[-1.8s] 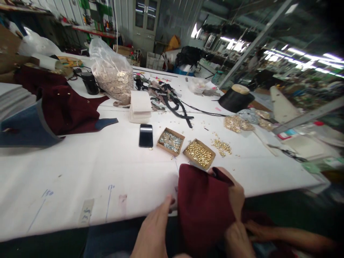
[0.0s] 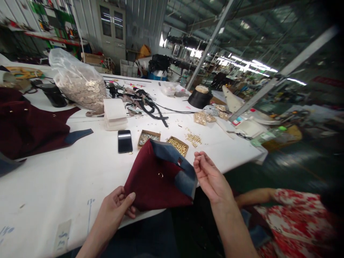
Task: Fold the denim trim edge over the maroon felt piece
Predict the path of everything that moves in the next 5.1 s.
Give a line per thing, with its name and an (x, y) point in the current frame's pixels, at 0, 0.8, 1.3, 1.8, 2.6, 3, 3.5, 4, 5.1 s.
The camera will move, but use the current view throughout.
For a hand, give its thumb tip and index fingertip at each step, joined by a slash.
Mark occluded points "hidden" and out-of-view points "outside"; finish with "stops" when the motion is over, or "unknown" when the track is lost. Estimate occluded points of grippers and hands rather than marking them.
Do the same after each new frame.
maroon felt piece with blue denim trim: (161, 178) (151, 178) (151, 174) (155, 168) (158, 175) (157, 176) (164, 176) (149, 201) (149, 185)
left hand: (136, 192)/(132, 199) (127, 192)/(128, 181) (133, 195)/(136, 187) (158, 203)/(143, 176) (155, 174)/(158, 170) (157, 160)/(158, 158) (142, 184)/(141, 191) (116, 222)/(115, 221) (127, 190)/(112, 208)
right hand: (201, 157)/(202, 154) (170, 180)/(163, 179) (162, 167)/(155, 170) (143, 167)/(139, 161) (175, 174)/(169, 171) (171, 176)/(163, 175) (167, 168)/(162, 172) (140, 184)/(137, 186) (138, 182)/(137, 181)

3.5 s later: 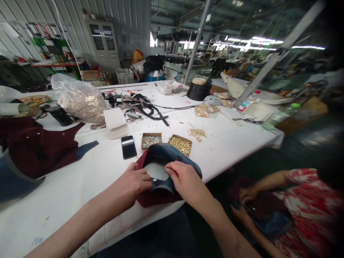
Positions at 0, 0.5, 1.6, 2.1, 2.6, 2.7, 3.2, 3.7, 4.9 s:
maroon felt piece with blue denim trim: (166, 176) (155, 202) (154, 186) (154, 184) (149, 189) (148, 190) (145, 190) (144, 191) (137, 196)
left hand: (146, 186)/(145, 194) (123, 224)/(123, 223) (131, 194)/(120, 212) (141, 241)/(130, 221) (132, 237)/(132, 209) (131, 234)/(131, 208) (126, 225)/(127, 203) (127, 227)/(127, 205) (120, 228)/(116, 211)
right hand: (168, 168)/(164, 172) (146, 187)/(144, 188) (145, 185)/(144, 184) unknown

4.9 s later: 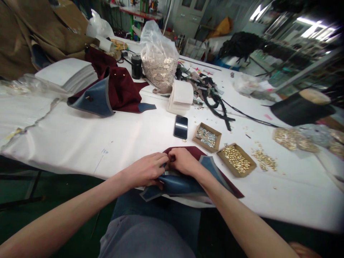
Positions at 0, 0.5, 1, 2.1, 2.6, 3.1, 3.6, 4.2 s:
maroon felt piece with blue denim trim: (185, 176) (184, 175) (184, 174) (186, 172) (186, 169) (186, 166) (193, 172) (191, 171)
right hand: (169, 166)/(170, 164) (166, 166)/(165, 150) (167, 164)/(163, 150) (165, 164)/(163, 149) unknown

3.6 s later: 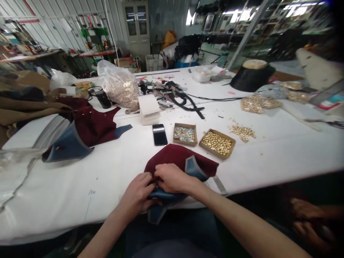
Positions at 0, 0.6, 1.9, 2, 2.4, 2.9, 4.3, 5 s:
left hand: (159, 198)/(157, 192) (162, 203)/(157, 189) (163, 204)/(154, 193) (163, 204)/(154, 193) (162, 204)/(155, 192) (162, 205)/(155, 192) (160, 204)/(152, 195) (157, 205)/(149, 196)
right hand: (157, 180)/(158, 181) (158, 179)/(159, 180) (158, 179)/(157, 181) (158, 177)/(157, 179) (158, 175)/(153, 179) (158, 179)/(153, 182) (158, 182)/(154, 184) (158, 179)/(152, 160)

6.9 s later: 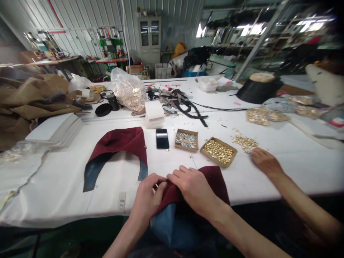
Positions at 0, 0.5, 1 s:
maroon felt piece with blue denim trim: (185, 201) (199, 207) (228, 219)
left hand: (165, 182)/(168, 185) (174, 183)/(173, 192) (218, 197)/(223, 198)
right hand: (174, 180)/(171, 182) (202, 201)/(190, 191) (243, 213)/(228, 192)

